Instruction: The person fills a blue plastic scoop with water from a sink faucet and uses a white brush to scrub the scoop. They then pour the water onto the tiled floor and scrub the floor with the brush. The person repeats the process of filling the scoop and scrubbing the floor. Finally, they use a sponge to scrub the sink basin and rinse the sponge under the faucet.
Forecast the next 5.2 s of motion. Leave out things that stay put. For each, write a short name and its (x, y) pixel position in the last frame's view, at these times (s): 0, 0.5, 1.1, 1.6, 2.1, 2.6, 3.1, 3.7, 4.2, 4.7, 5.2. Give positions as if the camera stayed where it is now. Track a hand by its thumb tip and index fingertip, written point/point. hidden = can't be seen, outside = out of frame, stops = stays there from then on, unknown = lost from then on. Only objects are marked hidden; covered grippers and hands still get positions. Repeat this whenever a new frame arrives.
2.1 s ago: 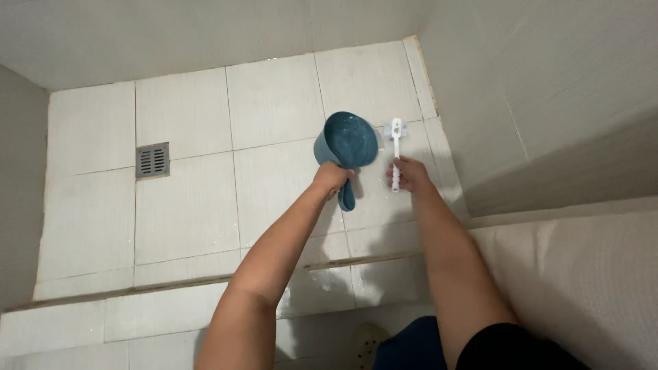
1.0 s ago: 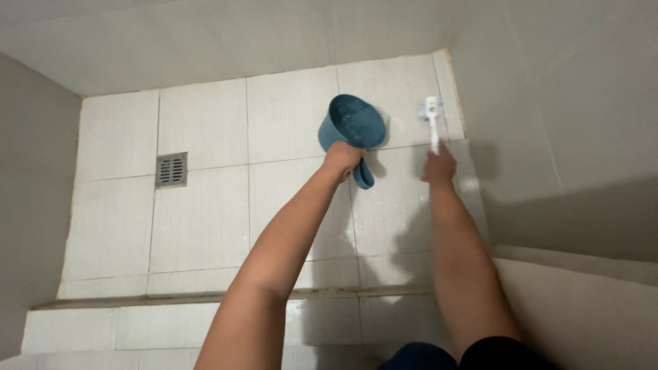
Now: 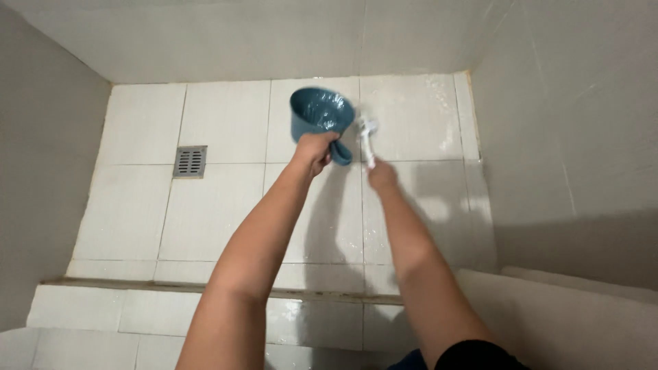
blue plastic scoop: (321, 115) (267, 162) (235, 166) (235, 159) (213, 190) (213, 202) (168, 211) (172, 239) (179, 228) (157, 285) (79, 290)
white scrub brush: (367, 140) (323, 166) (319, 178) (313, 201) (297, 230) (292, 275) (303, 260) (305, 223) (270, 254) (250, 275) (199, 229)
left hand: (337, 136)/(334, 144) (285, 182)/(283, 188) (261, 184)/(260, 189) (260, 170)/(262, 177) (256, 230)/(251, 227) (253, 242)/(250, 240) (210, 246)/(210, 247) (208, 256)/(210, 262) (217, 242)/(219, 250) (190, 289)/(191, 295) (123, 300)/(125, 303)
right hand: (370, 168)/(374, 159) (332, 182)/(336, 176) (324, 194)/(330, 189) (319, 216)/(325, 210) (302, 254)/(312, 249) (284, 264)/(281, 271) (324, 271)/(325, 260) (325, 249)/(327, 241) (281, 258)/(283, 257) (260, 274)/(267, 268) (210, 247)/(215, 239)

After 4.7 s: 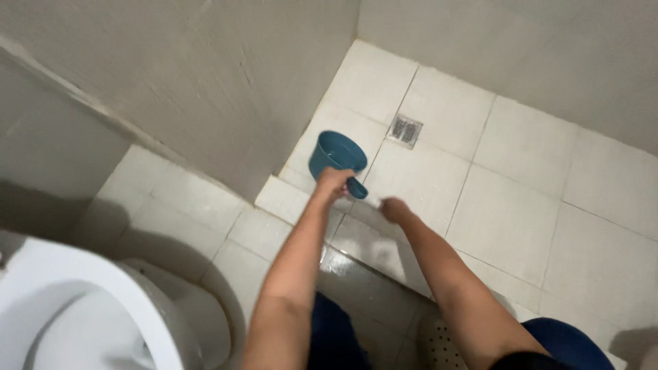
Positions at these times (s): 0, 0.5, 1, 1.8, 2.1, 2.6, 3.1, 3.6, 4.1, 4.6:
blue plastic scoop: (337, 156) (317, 121) (314, 118) (344, 120) (368, 138) (376, 132) (388, 129) (388, 104) (399, 91) (391, 102)
white scrub brush: (371, 201) (367, 140) (347, 146) (416, 129) (392, 163) (432, 125) (447, 126) (418, 167) (402, 158) (400, 164)
left hand: (355, 177)/(350, 182) (335, 148)/(331, 152) (337, 143)/(331, 146) (357, 140)/(350, 148) (369, 155)/(358, 164) (388, 158)/(378, 165) (394, 157)/(385, 163) (400, 159)/(390, 150) (397, 146)/(389, 135) (390, 147)/(382, 146)
right hand: (381, 206)/(386, 206) (365, 159)/(368, 156) (355, 154)/(355, 150) (414, 152)/(418, 154) (394, 166)/(398, 178) (433, 149)/(435, 146) (448, 154)/(448, 152) (412, 183)/(410, 183) (392, 169)/(386, 174) (391, 184)/(389, 183)

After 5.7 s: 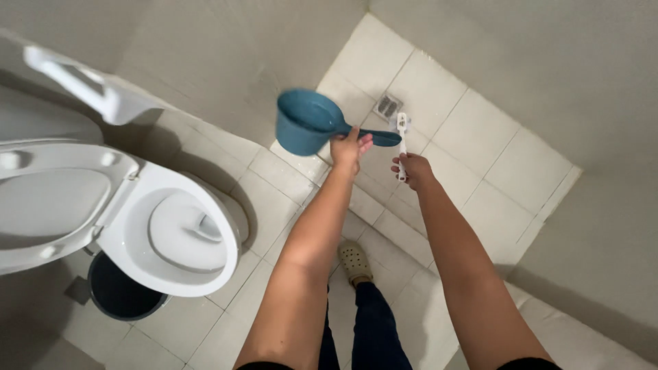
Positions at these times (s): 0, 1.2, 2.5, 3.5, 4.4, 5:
blue plastic scoop: (311, 122) outside outside outside outside outside
white scrub brush: (402, 141) (255, 355) outside outside outside outside
left hand: (356, 125)/(353, 131) (200, 337)/(208, 330) outside outside outside outside
right hand: (401, 153)/(401, 155) (265, 293)/(270, 301) outside outside outside outside

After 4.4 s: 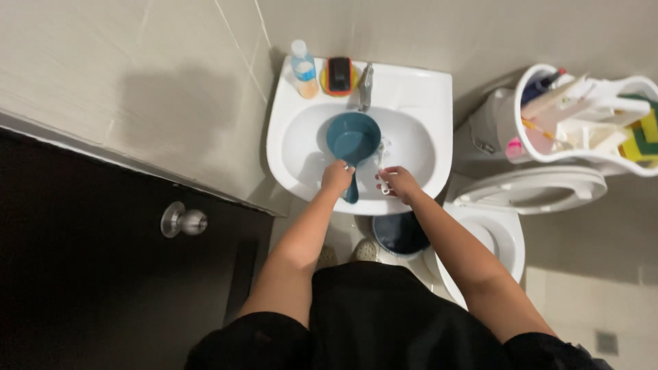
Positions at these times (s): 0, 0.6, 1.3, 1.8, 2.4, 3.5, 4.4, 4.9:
blue plastic scoop: (353, 139) (382, 184) stops
white scrub brush: (381, 164) (406, 213) stops
chrome faucet lever: (368, 73) (368, 73) (398, 118) (414, 112) stops
left hand: (352, 166)/(345, 165) (365, 139)/(365, 135) (395, 120)/(397, 124) (374, 160)/(374, 157) (388, 146)/(385, 143) (396, 163)/(398, 158) (399, 185)/(399, 176) (406, 187)/(405, 180)
right hand: (377, 169)/(384, 170) (384, 171)/(385, 170) (381, 172)/(380, 168) (381, 155)/(385, 152) (387, 158)/(388, 154) (400, 170)/(401, 164) (407, 189)/(408, 184) (416, 196)/(418, 190)

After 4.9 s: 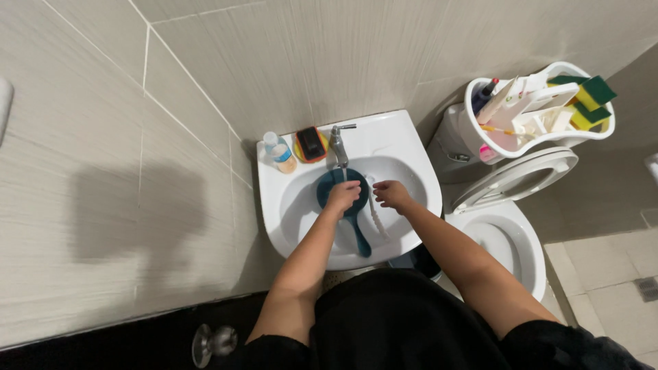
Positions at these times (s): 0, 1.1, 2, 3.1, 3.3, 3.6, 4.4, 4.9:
blue plastic scoop: (347, 197) (347, 197) (347, 197) (271, 183) (276, 178) (265, 171) (256, 170) (269, 175)
white scrub brush: (373, 210) (373, 210) (373, 210) (320, 173) (322, 184) (327, 177) (323, 184) (331, 181)
left hand: (360, 188)/(359, 183) (346, 172)/(339, 168) (337, 208)/(336, 205) (298, 198)/(294, 203) (305, 204)/(299, 205) (299, 206)/(294, 209) (293, 207)/(294, 211) (304, 212)/(303, 217)
right hand: (375, 192)/(374, 187) (364, 190)/(363, 186) (360, 211)/(364, 203) (342, 184)/(340, 180) (335, 188)/(332, 186) (351, 187)/(346, 181) (341, 194)/(337, 192) (351, 189)/(350, 187)

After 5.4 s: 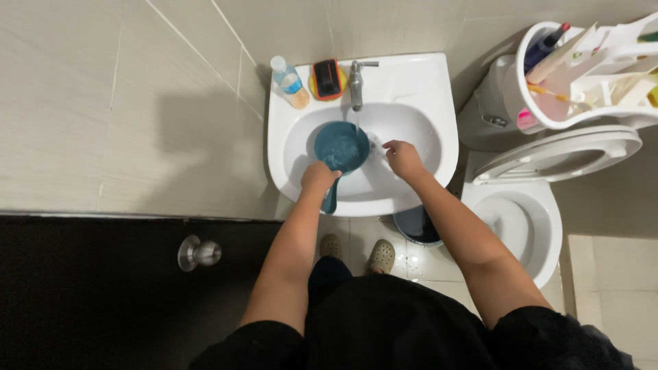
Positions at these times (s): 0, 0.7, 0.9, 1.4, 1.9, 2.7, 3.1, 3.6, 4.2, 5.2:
blue plastic scoop: (341, 148) (365, 192) (365, 192) (365, 192) (365, 192) (346, 173) (335, 170) (322, 165) (323, 176) (353, 179)
white scrub brush: (379, 148) (393, 178) (397, 187) (397, 187) (391, 177) (384, 164) (388, 161) (377, 154) (380, 165) (397, 186)
left hand: (343, 174)/(323, 173) (379, 166)/(376, 162) (378, 163)/(378, 160) (379, 152)/(384, 168) (379, 155)/(386, 159) (373, 182)/(370, 173) (344, 189)/(345, 183) (335, 162)/(335, 166) (330, 187)/(330, 189) (360, 148)/(359, 144)
right hand: (390, 151)/(385, 146) (379, 156)/(383, 151) (391, 159)/(390, 154) (395, 173)/(386, 166) (398, 172)/(392, 164) (400, 178)/(391, 168) (403, 175)/(402, 171) (391, 161)/(392, 160) (397, 173)/(393, 166) (376, 156)/(376, 150)

